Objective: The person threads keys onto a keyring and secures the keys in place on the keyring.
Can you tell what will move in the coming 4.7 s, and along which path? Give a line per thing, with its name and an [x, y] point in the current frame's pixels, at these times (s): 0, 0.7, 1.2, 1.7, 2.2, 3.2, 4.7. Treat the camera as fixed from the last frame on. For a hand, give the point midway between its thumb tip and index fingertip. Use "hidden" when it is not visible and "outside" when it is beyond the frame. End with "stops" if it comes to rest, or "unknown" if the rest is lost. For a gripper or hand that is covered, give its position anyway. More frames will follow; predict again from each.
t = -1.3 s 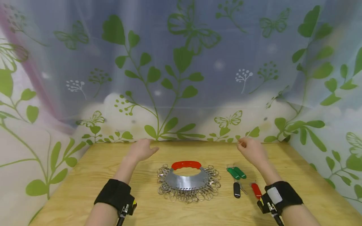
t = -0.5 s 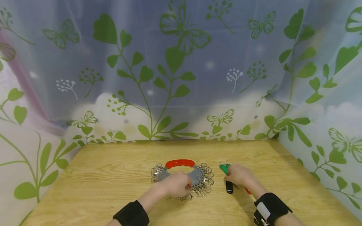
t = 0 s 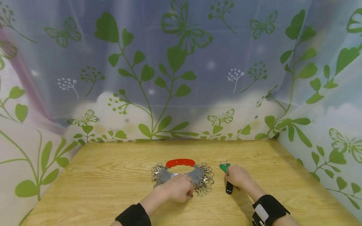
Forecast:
key with black tag: [229, 187] [233, 188] [233, 189] [232, 187] [224, 171] [217, 173] [205, 191]
left hand: [188, 192] [191, 191] [191, 187] [191, 185] [189, 178] stops
right hand: [226, 175] [230, 175] [230, 175] [228, 174] [219, 162] [214, 163] [195, 181]

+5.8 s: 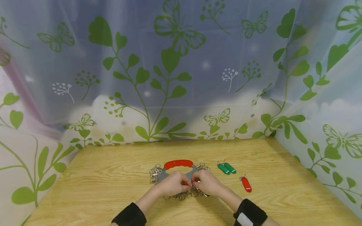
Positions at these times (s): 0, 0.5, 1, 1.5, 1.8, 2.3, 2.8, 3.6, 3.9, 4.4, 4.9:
key with black tag: [204, 193] [205, 193] [204, 193] [198, 190] [198, 191] [197, 192] [200, 191] [199, 191] [196, 189] stops

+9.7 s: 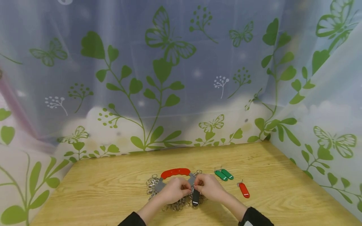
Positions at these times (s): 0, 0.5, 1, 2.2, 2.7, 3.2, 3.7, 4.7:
key with black tag: [196, 198] [195, 199] [201, 208] [208, 205] stops
left hand: [191, 188] [191, 188] [192, 195] [195, 195] [197, 195] [195, 190] [189, 196] [188, 200]
right hand: [194, 184] [193, 186] [199, 194] [203, 192] [205, 192] [207, 188] [234, 175] [239, 179]

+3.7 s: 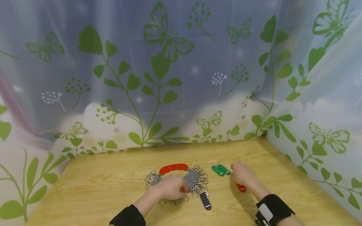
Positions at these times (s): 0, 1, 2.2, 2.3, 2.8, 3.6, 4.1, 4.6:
key with red tag: [240, 186] [240, 187] [238, 186] [238, 186] [233, 184] [233, 184] [228, 178] [214, 178]
left hand: [187, 191] [185, 194] [185, 186] [184, 185] [184, 180] [185, 184] [184, 182] [181, 184]
right hand: [231, 170] [236, 174] [232, 173] [232, 173] [230, 171] [231, 171] [224, 167] [212, 168]

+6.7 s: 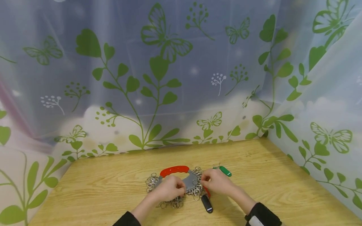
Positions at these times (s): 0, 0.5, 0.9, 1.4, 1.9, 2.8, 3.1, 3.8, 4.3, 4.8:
key with red tag: [207, 191] [205, 192] [199, 194] [198, 194] [197, 195] [199, 193] [199, 192] [197, 195] [195, 194] [194, 196]
right hand: [200, 179] [195, 181] [190, 185] [188, 183] [189, 184] [190, 183] [191, 182] [190, 184] stops

